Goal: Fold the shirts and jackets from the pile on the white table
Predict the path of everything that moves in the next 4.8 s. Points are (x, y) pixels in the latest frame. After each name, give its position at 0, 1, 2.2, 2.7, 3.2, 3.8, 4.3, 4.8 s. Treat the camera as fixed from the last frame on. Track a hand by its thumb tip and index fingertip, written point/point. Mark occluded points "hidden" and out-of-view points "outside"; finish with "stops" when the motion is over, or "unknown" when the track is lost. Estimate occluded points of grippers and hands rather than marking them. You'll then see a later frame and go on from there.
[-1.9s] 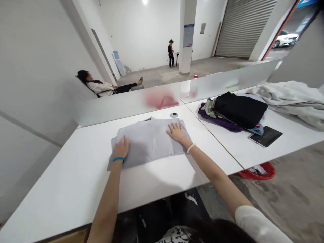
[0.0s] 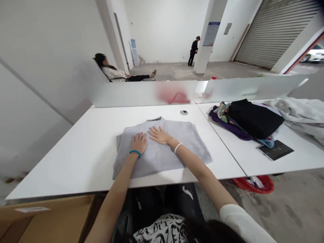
light grey button-up shirt: (161, 147) (161, 147) (149, 149) (140, 148) (137, 148) (136, 147) (138, 149) (137, 149)
left hand: (145, 140)/(145, 135) (141, 128)/(137, 125) (125, 167)/(124, 161) (110, 167)/(106, 164) (115, 159)/(114, 158) (156, 143)/(154, 135) (128, 134)/(118, 132) (129, 139)/(120, 139)
right hand: (150, 139)/(147, 132) (208, 157)/(209, 163) (174, 137)/(176, 126) (123, 182)/(117, 174) (144, 177)/(141, 165) (147, 173)/(142, 168) (150, 172)/(145, 168) (158, 164)/(162, 165)

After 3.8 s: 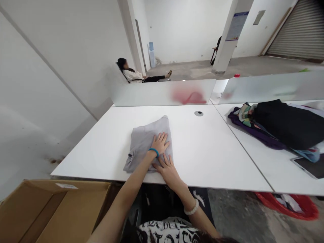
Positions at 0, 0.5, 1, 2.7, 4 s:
light grey button-up shirt: (148, 144) (150, 146) (150, 147) outside hidden
left hand: (168, 142)/(166, 134) (141, 131)/(133, 128) (142, 136)/(134, 135) unknown
right hand: (157, 170)/(152, 164) (160, 169)/(155, 165) (168, 163)/(172, 164) (78, 212)/(77, 218) (289, 132)/(285, 129)

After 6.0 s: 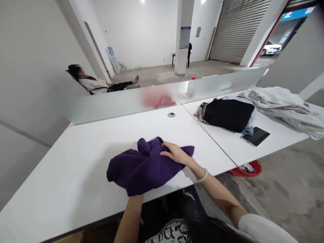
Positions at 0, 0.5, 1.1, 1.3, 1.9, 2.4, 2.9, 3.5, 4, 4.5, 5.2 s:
purple button-up shirt: (146, 165) (148, 142) (152, 164) (153, 159) (160, 164) (153, 167) (156, 172) (146, 178) hidden (152, 172) (157, 174)
right hand: (178, 124)/(178, 125) (202, 119)/(201, 124) (178, 172)/(176, 168) (183, 149)/(183, 155) (178, 133)/(172, 133) (179, 142)/(174, 145) (183, 130)/(181, 132) (148, 151)/(145, 145) unknown

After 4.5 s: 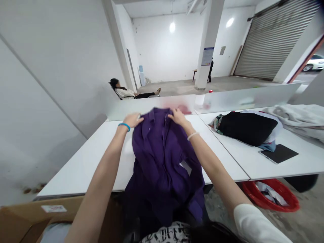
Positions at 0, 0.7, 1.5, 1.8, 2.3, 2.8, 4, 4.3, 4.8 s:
purple button-up shirt: (163, 162) (167, 168) (164, 167) (161, 165) (160, 165) (158, 165) (159, 158) (159, 159) (156, 159)
left hand: (147, 116)/(141, 112) (153, 167)/(150, 161) (100, 165)/(97, 171) (98, 150)/(93, 151) (128, 190)/(128, 193) (112, 196)/(115, 200) (166, 137)/(163, 133) (167, 137)/(163, 133) (168, 134)/(165, 130)
right hand: (168, 115)/(170, 109) (155, 131)/(157, 131) (159, 132)/(160, 128) (158, 132)/(160, 128) (158, 129)/(158, 126) (157, 129)/(158, 125) (217, 182)/(212, 183) (249, 135)/(247, 132) (174, 164)/(175, 155)

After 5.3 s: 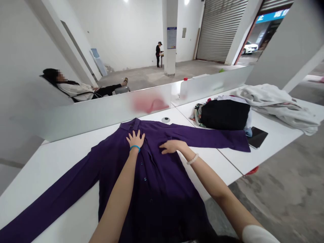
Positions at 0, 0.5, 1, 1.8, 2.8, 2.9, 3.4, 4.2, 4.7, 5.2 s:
purple button-up shirt: (147, 177) (145, 172) (146, 172) (142, 168) (142, 169) (142, 168) (142, 168) (144, 171) (147, 174) (149, 179)
left hand: (144, 134)/(139, 130) (136, 135)/(137, 131) (133, 138)/(135, 132) (130, 137)/(133, 132) (129, 135)/(128, 137) (129, 135)/(129, 137) (129, 133)/(129, 135) (140, 147)/(136, 154) (154, 213)/(150, 205) (155, 220)/(149, 201)
right hand: (161, 152)/(157, 147) (137, 127)/(132, 126) (140, 125)/(139, 123) (137, 122)/(136, 124) (138, 125)/(137, 126) (137, 122)/(136, 123) (137, 124)/(135, 125) (133, 127)/(133, 126) (135, 125)/(134, 125) (135, 132)/(135, 127)

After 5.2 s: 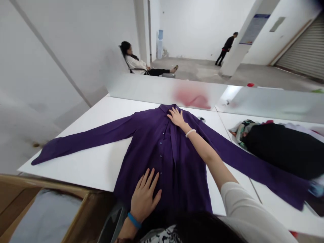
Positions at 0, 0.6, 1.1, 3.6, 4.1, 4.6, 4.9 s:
purple button-up shirt: (165, 159) (162, 162) (161, 159) (167, 165) (160, 159) (161, 157) (167, 159)
left hand: (158, 190)/(160, 174) (159, 202)/(160, 191) (159, 205)/(165, 200) (171, 120)/(170, 115) (171, 109)/(172, 105) (169, 116)/(169, 115) (172, 124)/(169, 118)
right hand: (169, 116)/(170, 111) (170, 116)/(172, 115) (171, 113)/(171, 112) (176, 233)/(173, 220) unknown

